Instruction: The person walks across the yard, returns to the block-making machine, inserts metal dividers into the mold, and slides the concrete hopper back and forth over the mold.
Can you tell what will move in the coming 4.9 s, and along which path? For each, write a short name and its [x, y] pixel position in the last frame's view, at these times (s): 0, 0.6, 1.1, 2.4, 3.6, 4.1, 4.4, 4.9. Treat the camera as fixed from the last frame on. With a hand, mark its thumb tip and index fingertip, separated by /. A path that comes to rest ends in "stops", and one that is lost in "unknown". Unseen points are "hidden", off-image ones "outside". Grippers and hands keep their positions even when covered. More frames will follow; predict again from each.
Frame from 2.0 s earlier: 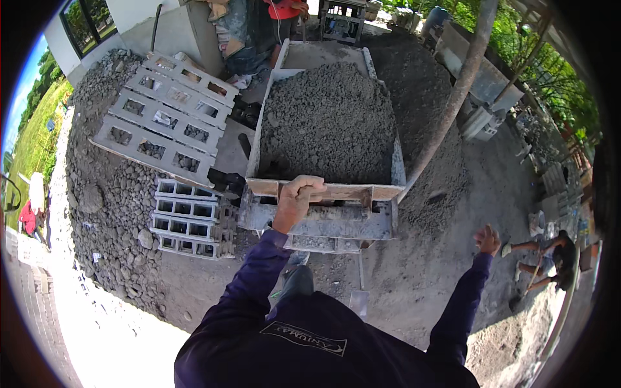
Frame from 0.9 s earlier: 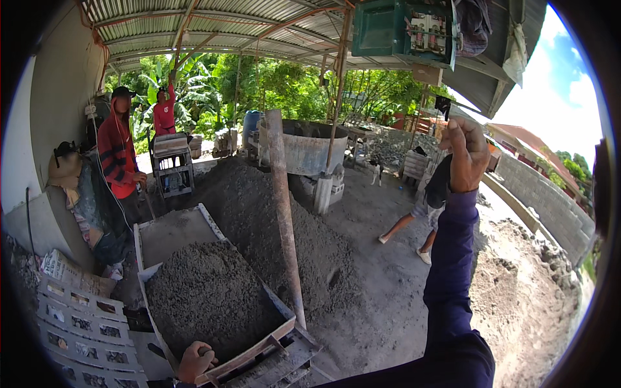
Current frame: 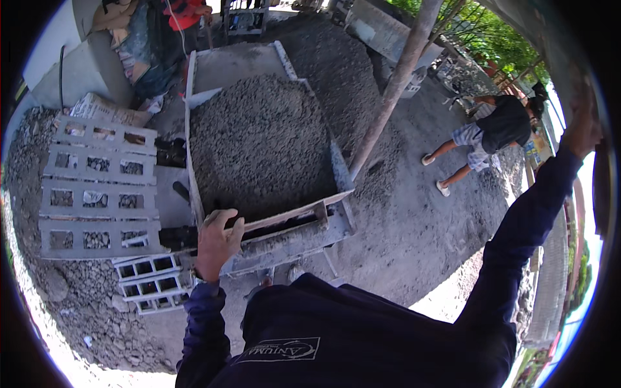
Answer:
metal concrete hopper box: [262, 150] [264, 158] [262, 168] [263, 181] [270, 182] [258, 151] [249, 104] [272, 187]
left hand: [240, 221]/[235, 214] [254, 234]/[231, 234] [248, 221]/[229, 223] [258, 253]/[237, 255] [256, 261]/[243, 260] [244, 198]/[225, 199] [230, 145]/[216, 140] [263, 270]/[245, 265]

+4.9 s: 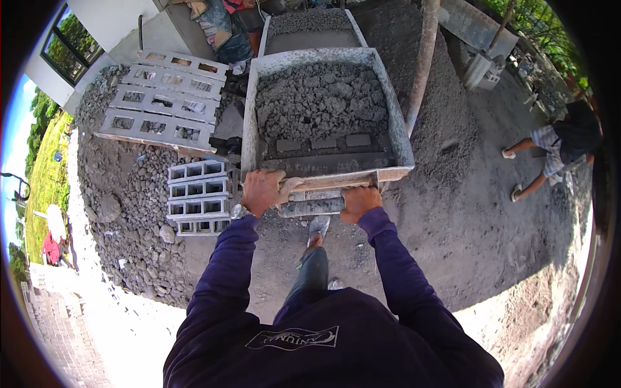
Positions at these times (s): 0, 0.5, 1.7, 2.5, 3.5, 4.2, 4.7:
metal concrete hopper box: [325, 114] [327, 113] [315, 108] [323, 107] [311, 38] [324, 105] [314, 60]
left hand: [295, 176]/[280, 172] [292, 165]/[274, 165] [380, 136]/[378, 128] [232, 148]/[223, 140] [301, 55]/[285, 56] [304, 156]/[286, 157] [304, 81]/[284, 82]
right hand: [347, 201]/[348, 189] [345, 193]/[345, 181] [344, 179]/[347, 171] [351, 179]/[350, 168] [334, 77]/[334, 73] [349, 185]/[349, 176] [340, 105]/[337, 95]

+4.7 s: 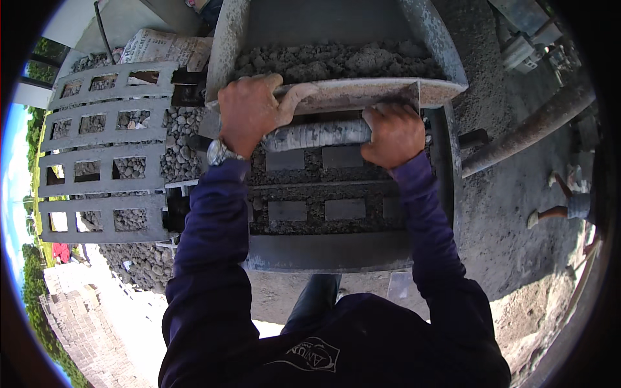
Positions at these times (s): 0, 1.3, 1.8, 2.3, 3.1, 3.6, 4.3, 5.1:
metal concrete hopper box: [332, 47] [356, 202] [355, 198] [352, 188] [360, 200] [348, 202] [326, 28] [353, 192]
left hand: [311, 94]/[273, 94] [307, 276]/[273, 268] [312, 273]/[276, 262] [312, 266]/[274, 257] [309, 258]/[277, 240] [311, 264]/[280, 241] [305, 81]/[272, 81] [307, 284]/[278, 279]
right hand: [378, 137]/[374, 119] [366, 287]/[367, 277] [369, 279]/[371, 265] [369, 272]/[369, 256] [370, 271]/[370, 251] [375, 271]/[376, 257] [374, 124]/[372, 106] [369, 298]/[371, 285]

